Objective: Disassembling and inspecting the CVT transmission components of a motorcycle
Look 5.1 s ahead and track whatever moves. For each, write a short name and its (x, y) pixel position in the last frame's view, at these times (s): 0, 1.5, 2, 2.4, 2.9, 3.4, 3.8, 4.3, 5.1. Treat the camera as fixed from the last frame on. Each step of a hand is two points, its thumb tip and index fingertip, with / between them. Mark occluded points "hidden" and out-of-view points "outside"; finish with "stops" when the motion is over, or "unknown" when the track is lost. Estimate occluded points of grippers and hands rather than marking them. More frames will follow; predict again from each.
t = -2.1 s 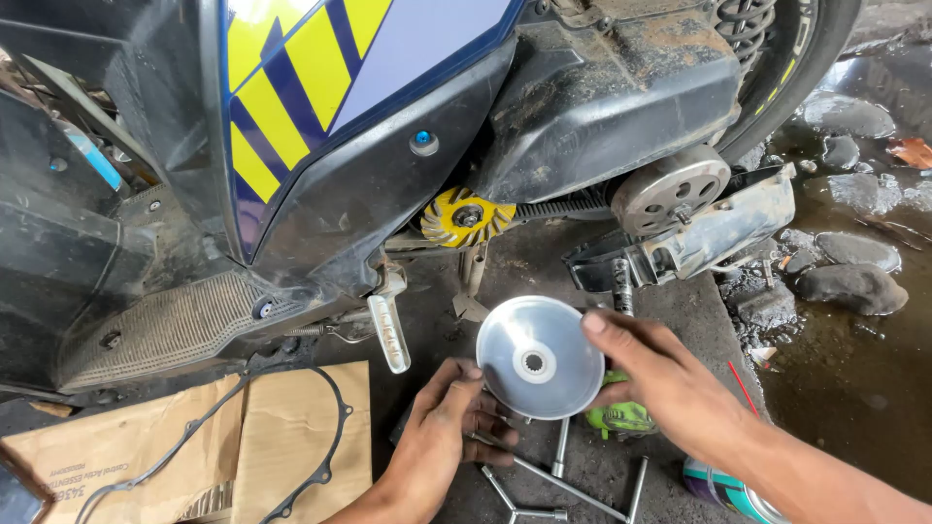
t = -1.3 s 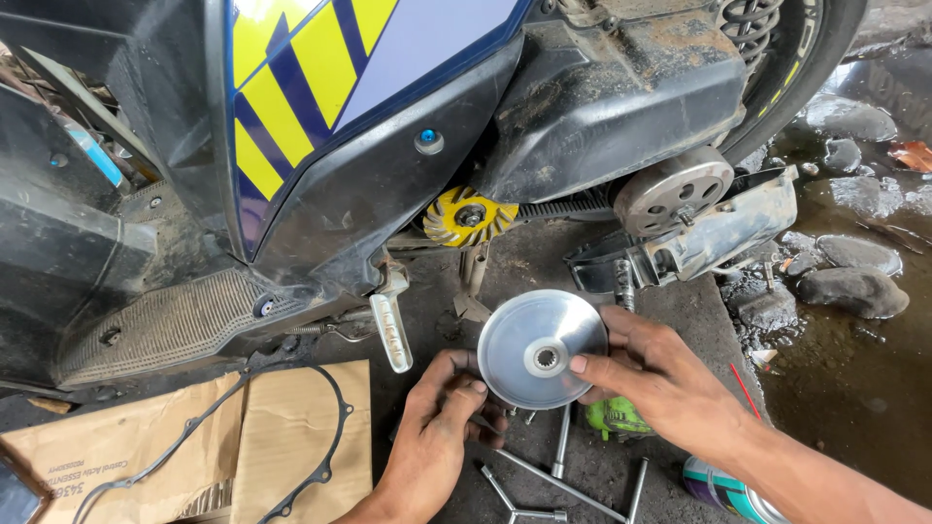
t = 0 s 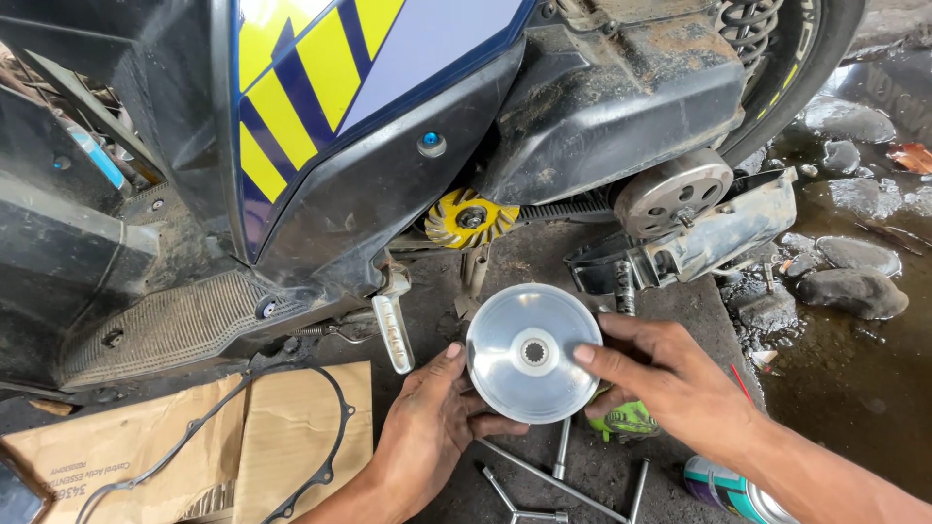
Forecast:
silver pulley face disc: (534, 354) (528, 358) (531, 362) (532, 364) (530, 367) (523, 371) stops
right hand: (574, 354)/(553, 354) (570, 382)/(555, 367) (569, 392)/(556, 366) (565, 381)/(558, 378) (569, 389)/(563, 383) (565, 393)/(557, 384) (559, 397)/(556, 389) (558, 397)/(557, 388) (561, 399)/(564, 394)

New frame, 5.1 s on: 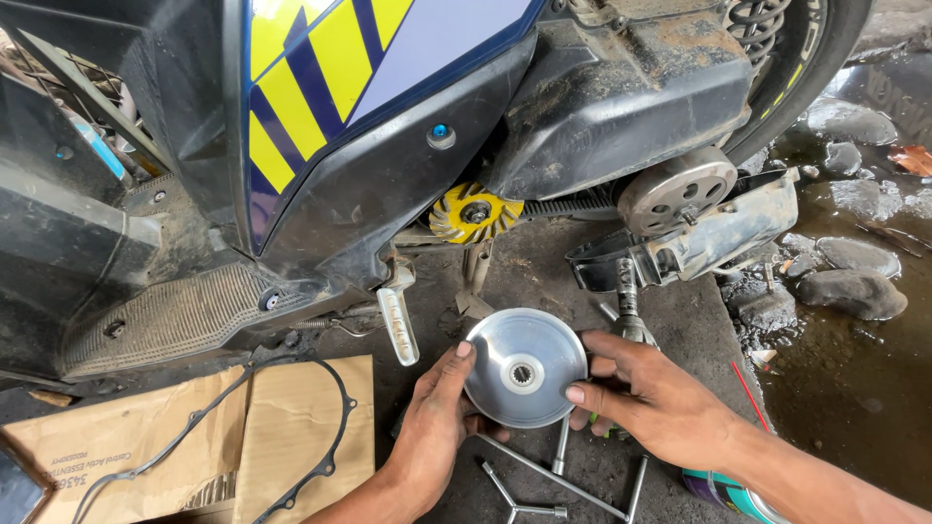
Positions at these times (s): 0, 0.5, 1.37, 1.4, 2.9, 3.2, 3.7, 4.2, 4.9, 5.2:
silver pulley face disc: (524, 368) (527, 370) (525, 377) (525, 377) (528, 376) (529, 378) (532, 380) (531, 385) (531, 387) (530, 395)
left hand: (465, 345)/(504, 352) (481, 356)/(511, 354) (529, 411)/(505, 363) (528, 410)/(505, 362) (554, 445)/(484, 318) (549, 448)/(486, 323) (547, 455)/(486, 327) (547, 464)/(493, 330) (552, 470)/(500, 333) (548, 484)/(513, 324)
right hand: (565, 393)/(568, 389) (570, 394)/(574, 388) (566, 403)/(581, 400) (566, 403)/(578, 400) (562, 395)/(557, 394) (564, 390)/(562, 400) (565, 387)/(561, 398) (559, 393)/(561, 404) stops

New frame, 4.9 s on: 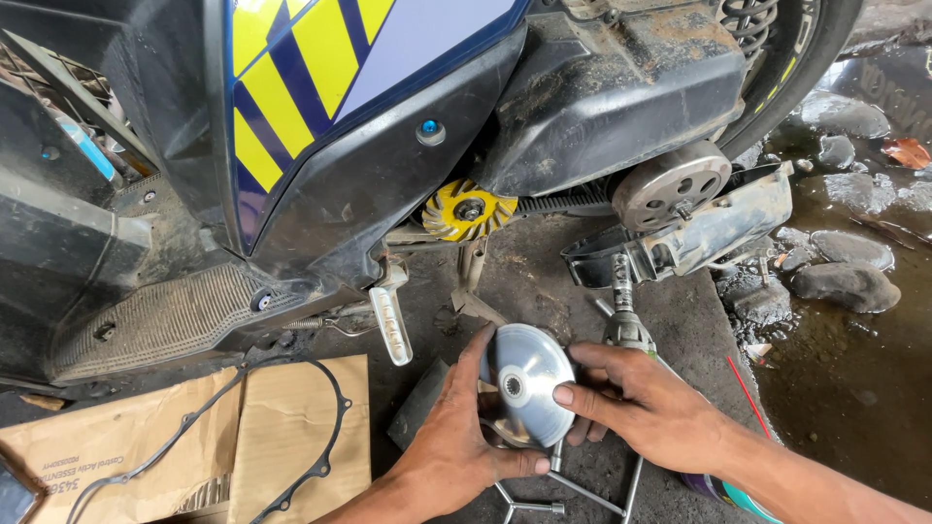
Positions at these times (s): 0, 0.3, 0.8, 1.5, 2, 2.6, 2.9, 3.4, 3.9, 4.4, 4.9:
silver pulley face disc: (524, 384) (523, 392) (514, 383) (452, 360) (460, 353) (480, 229) (484, 207) stops
left hand: (545, 468)/(493, 330) (542, 481)/(506, 321) (528, 450)/(507, 312) (489, 386)/(437, 332) (459, 347)/(461, 304) (479, 204)/(452, 222) (466, 181)/(463, 221) (463, 183)/(461, 226) (467, 184)/(470, 223) (460, 181)/(463, 223) (461, 182)/(462, 223)
right hand: (551, 396)/(552, 406) (549, 404)/(554, 405) (571, 367)/(552, 357) (552, 470)/(543, 464) (550, 509)/(538, 498) (524, 500)/(523, 487) outside/(544, 512) outside/(590, 519) (584, 523)/(613, 516) outside/(566, 523) outside/(561, 517)

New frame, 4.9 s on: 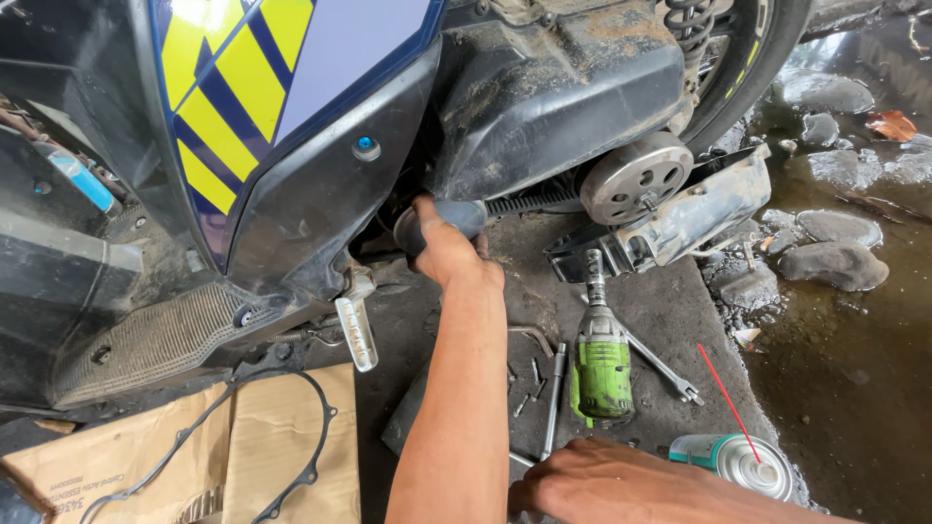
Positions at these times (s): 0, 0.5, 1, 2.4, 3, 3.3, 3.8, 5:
silver pulley face disc: (440, 223) (434, 354) (427, 396) hidden hidden (379, 395) stops
green cordless impact wrench: (601, 367) (601, 367) (601, 367) (512, 323) (492, 337) (486, 339) (497, 345) (503, 334)
left hand: (419, 197)/(430, 235) (464, 368)/(411, 313) (461, 422)/(411, 364) (450, 243)/(464, 248) (442, 231)/(454, 239) (466, 220)/(467, 226) (479, 222)/(480, 230) (439, 226)/(458, 225)
right hand: outside/(529, 521) outside outside (499, 335)/(516, 279) (473, 355)/(488, 319) (507, 344)/(514, 310) (505, 348)/(505, 330) (513, 346)/(519, 344)

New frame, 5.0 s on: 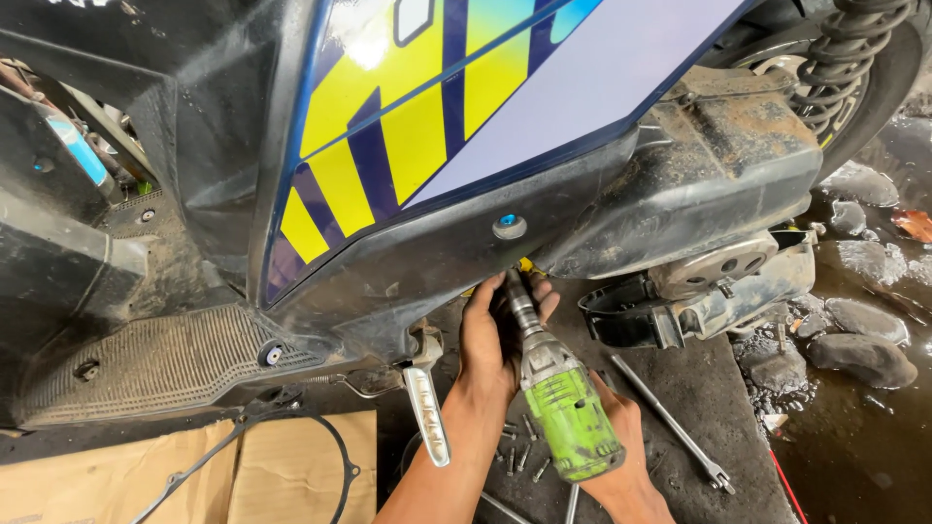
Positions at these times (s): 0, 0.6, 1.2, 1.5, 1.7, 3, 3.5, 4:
yellow finned pulley with silver face: (518, 268) (518, 268) (518, 268) (518, 268) (518, 268) (519, 276) (525, 286) (539, 335)
green cordless impact wrench: (569, 409) (629, 472) (659, 517) outside (708, 519) outside stops
dark metal pulley nut: hidden (521, 403) (554, 375) (531, 411) (521, 405) (507, 457) stops
left hand: (501, 275)/(518, 275) (505, 380)/(511, 382) (541, 349)/(557, 358) (530, 404)/(544, 396) (518, 416)/(544, 411) (512, 316)/(489, 315) (470, 248)/(490, 279) (482, 275)/(517, 292)
right hand: (563, 413)/(572, 415) (590, 497)/(578, 452) (631, 498)/(616, 484) (638, 489)/(672, 464) (636, 491)/(665, 465) outside/(676, 502) outside/(698, 480) (578, 346)/(591, 333)

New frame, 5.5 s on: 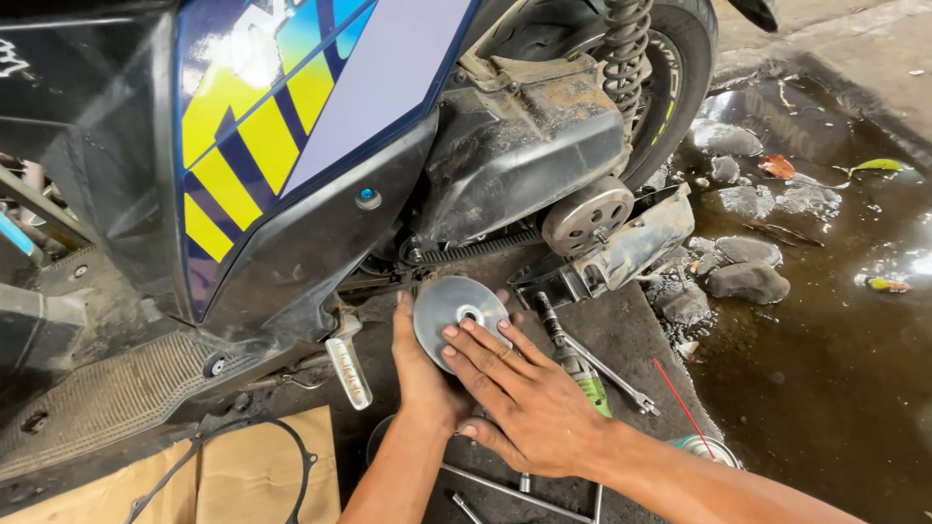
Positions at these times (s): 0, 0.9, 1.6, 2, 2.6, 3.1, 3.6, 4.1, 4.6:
yellow finned pulley with silver face: (462, 322) (486, 318) (503, 321) (497, 314) (510, 324) (513, 344) (510, 352) stops
left hand: (404, 296)/(488, 292) (419, 287)/(491, 280) (485, 304)/(448, 303) (490, 311)/(477, 287) (514, 318)/(498, 299) (468, 288)/(487, 328) (519, 316)/(510, 323) (470, 291)/(497, 334) (473, 292)/(491, 340)
right hand: (460, 429)/(448, 350) (517, 343)/(508, 284) (530, 308)/(531, 288) (540, 289)/(523, 281) (548, 285)/(545, 321) (531, 312)/(527, 335) (557, 292)/(573, 347) (558, 296)/(588, 348) (560, 297)/(592, 346)

